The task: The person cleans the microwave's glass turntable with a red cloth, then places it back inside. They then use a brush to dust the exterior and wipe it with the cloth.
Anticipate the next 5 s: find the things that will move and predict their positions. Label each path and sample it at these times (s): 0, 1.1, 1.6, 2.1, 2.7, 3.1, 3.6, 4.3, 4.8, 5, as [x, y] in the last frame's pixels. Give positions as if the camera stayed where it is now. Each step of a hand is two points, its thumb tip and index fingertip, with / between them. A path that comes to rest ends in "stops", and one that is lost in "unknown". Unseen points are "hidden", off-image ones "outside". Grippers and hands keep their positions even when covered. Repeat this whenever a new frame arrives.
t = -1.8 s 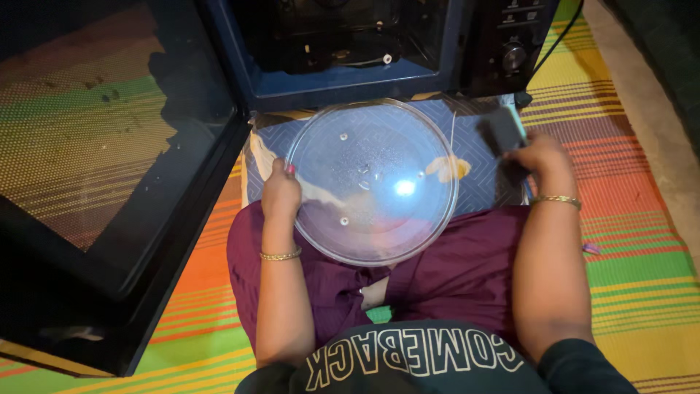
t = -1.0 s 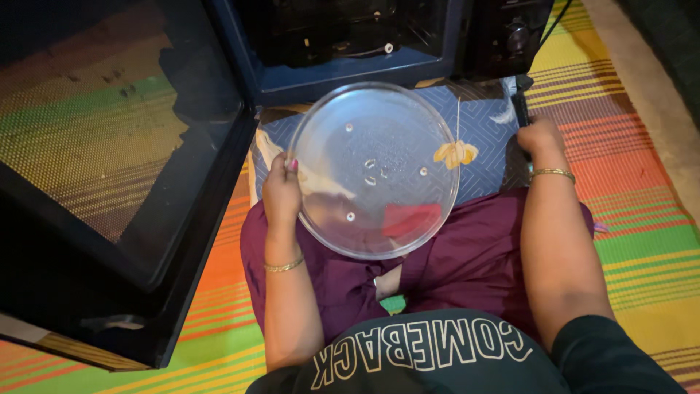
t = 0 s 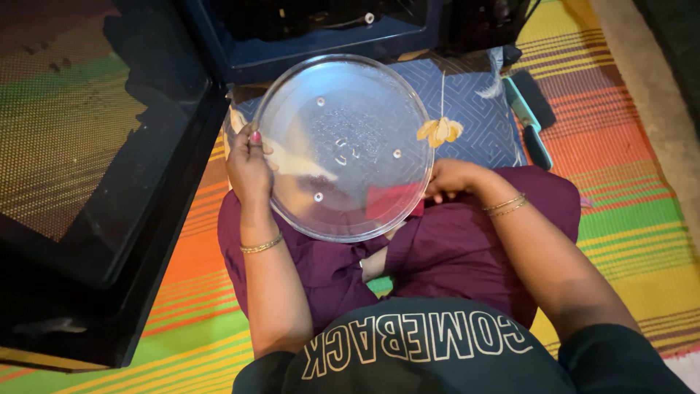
round glass turntable: [343, 148] [370, 159] [380, 164] [379, 169] [371, 170] [385, 149] [393, 158] [395, 162] [388, 166] [385, 167]
red cloth: [395, 201] [413, 101] [303, 110] [359, 152] [392, 219] [394, 231] [355, 201] [430, 104] [318, 153] [310, 122]
left hand: [256, 133]/[257, 121] [308, 133]/[275, 124] [282, 125]/[288, 133] [298, 136]/[299, 144] [297, 126]/[295, 154] [306, 106]/[302, 147] [314, 118]/[299, 138] [311, 154]/[305, 177] [290, 117]/[296, 130] [291, 118]/[290, 133]
right hand: [424, 197]/[427, 197] [389, 124]/[432, 90] [296, 153]/[303, 100] [362, 196]/[359, 151] [360, 218]/[367, 207] [359, 225]/[368, 215] [340, 206]/[343, 188] [411, 109]/[439, 80] [300, 183]/[294, 149] [304, 141]/[305, 101]

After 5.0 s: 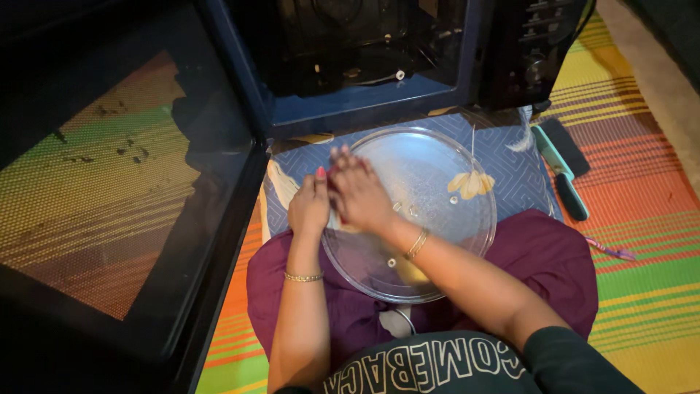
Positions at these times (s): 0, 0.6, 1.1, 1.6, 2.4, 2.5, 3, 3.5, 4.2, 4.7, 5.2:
round glass turntable: [407, 213] [404, 211] [406, 210] [407, 209] [404, 210] [404, 209] [404, 211] [402, 210] [423, 205] [449, 222] [413, 223]
red cloth: [342, 178] [415, 152] [438, 158] [354, 236] [456, 185] [446, 201] [388, 268] [465, 193] [535, 207] [577, 210] [506, 234]
left hand: [321, 171]/[319, 184] [328, 178]/[318, 188] [327, 177]/[326, 188] [331, 175]/[323, 187] [333, 184]/[322, 190] [332, 184]/[322, 189] [332, 186]/[322, 192] [332, 183]/[321, 189] [282, 194]/[312, 194] [325, 184]/[324, 159] [336, 193]/[328, 181]
right hand: [333, 192]/[335, 158] [401, 148]/[412, 138] [425, 155]/[445, 128] [333, 264]/[330, 233] [442, 185]/[467, 158] [430, 203]/[451, 173] [379, 290]/[378, 249] [454, 188]/[478, 163] [527, 181]/[547, 180] [652, 193]/[582, 200] [496, 193]/[498, 169]

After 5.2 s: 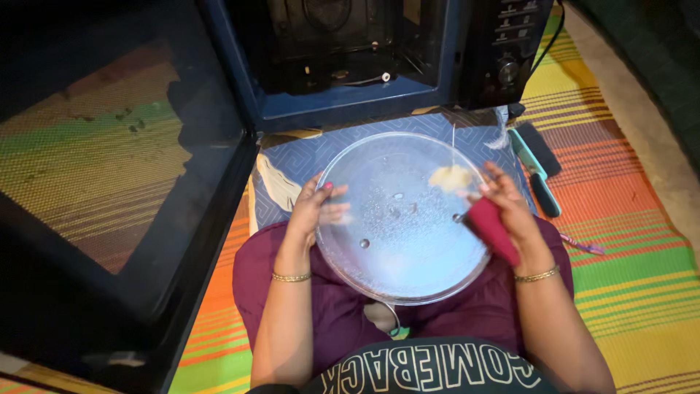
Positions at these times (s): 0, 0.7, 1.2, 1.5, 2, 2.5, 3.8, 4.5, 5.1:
round glass turntable: [402, 217] [390, 221] [394, 222] [388, 224] [388, 222] [390, 218] [383, 218] [386, 216] [387, 211]
red cloth: [492, 229] [431, 243] [371, 237] [369, 238] [381, 237] [332, 169] [340, 148] [349, 140] [307, 183]
left hand: [327, 186]/[319, 175] [325, 192]/[309, 213] [327, 193]/[312, 211] [321, 196]/[305, 215] [390, 234]/[365, 200] [379, 178]/[353, 148] [397, 159]/[368, 127] [399, 146]/[380, 121] [355, 179]/[327, 156]
right hand: [484, 188]/[485, 165] [401, 223]/[416, 187] [335, 211]/[339, 172] [356, 169]/[373, 134] [361, 183]/[363, 144] [378, 166]/[391, 133] [405, 135]/[405, 134] [439, 110]/[428, 111] [435, 109]/[426, 110]

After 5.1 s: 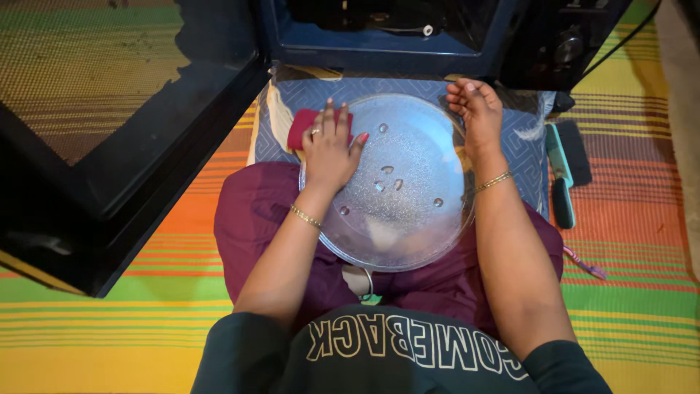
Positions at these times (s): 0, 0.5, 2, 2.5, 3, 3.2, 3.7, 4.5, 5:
red cloth: [314, 130] [310, 174] [368, 213] [385, 161] [382, 158] [381, 166] [388, 203] [390, 201] [401, 218]
left hand: [364, 137]/[342, 104] [368, 191]/[340, 154] [386, 232]/[370, 188] [400, 175]/[384, 134] [397, 175]/[384, 133] [395, 183]/[381, 142] [400, 218]/[394, 181] [404, 211]/[388, 179] [412, 231]/[401, 195]

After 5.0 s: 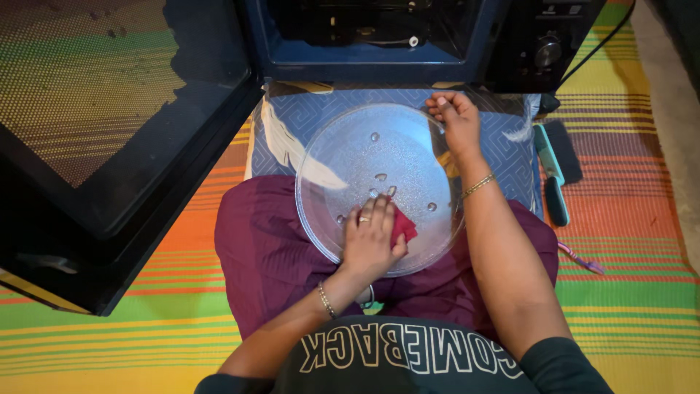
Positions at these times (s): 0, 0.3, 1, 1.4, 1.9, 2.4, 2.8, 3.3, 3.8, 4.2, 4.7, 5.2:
red cloth: [390, 224] [383, 231] [367, 206] [367, 197] [372, 180] [366, 175] [375, 165] [379, 176] [392, 182] [425, 213] [385, 165] [368, 129]
left hand: [401, 237]/[389, 202] [394, 240]/[379, 204] [378, 217]/[365, 179] [380, 203]/[368, 175] [388, 189]/[374, 167] [379, 180]/[367, 158] [390, 172]/[374, 153] [393, 190]/[383, 164] [405, 199]/[395, 166] [430, 228]/[433, 197] [396, 170]/[383, 140] [384, 125]/[361, 93]

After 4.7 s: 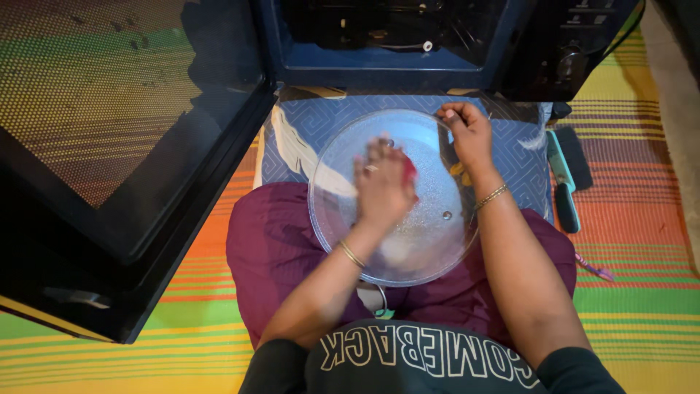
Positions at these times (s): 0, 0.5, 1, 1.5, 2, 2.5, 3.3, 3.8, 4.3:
red cloth: [398, 172] [381, 135] [416, 131] [324, 151] [345, 224] [435, 232] [341, 163] [335, 160] [346, 163]
left hand: [409, 177]/[397, 147] [397, 131]/[375, 99] [423, 131]/[412, 97] [336, 145]/[303, 122] [361, 224]/[332, 195] [450, 243]/[439, 199] [360, 156]/[314, 128] [350, 150]/[318, 125] [351, 152]/[325, 128]
right hand: [449, 112]/[445, 108] [450, 107]/[444, 106] [467, 102]/[459, 101] [461, 104]/[453, 102] [462, 103]/[454, 101] [467, 105]/[459, 103] [461, 107]/[454, 104] [407, 146]/[402, 139] [509, 185]/[528, 160]

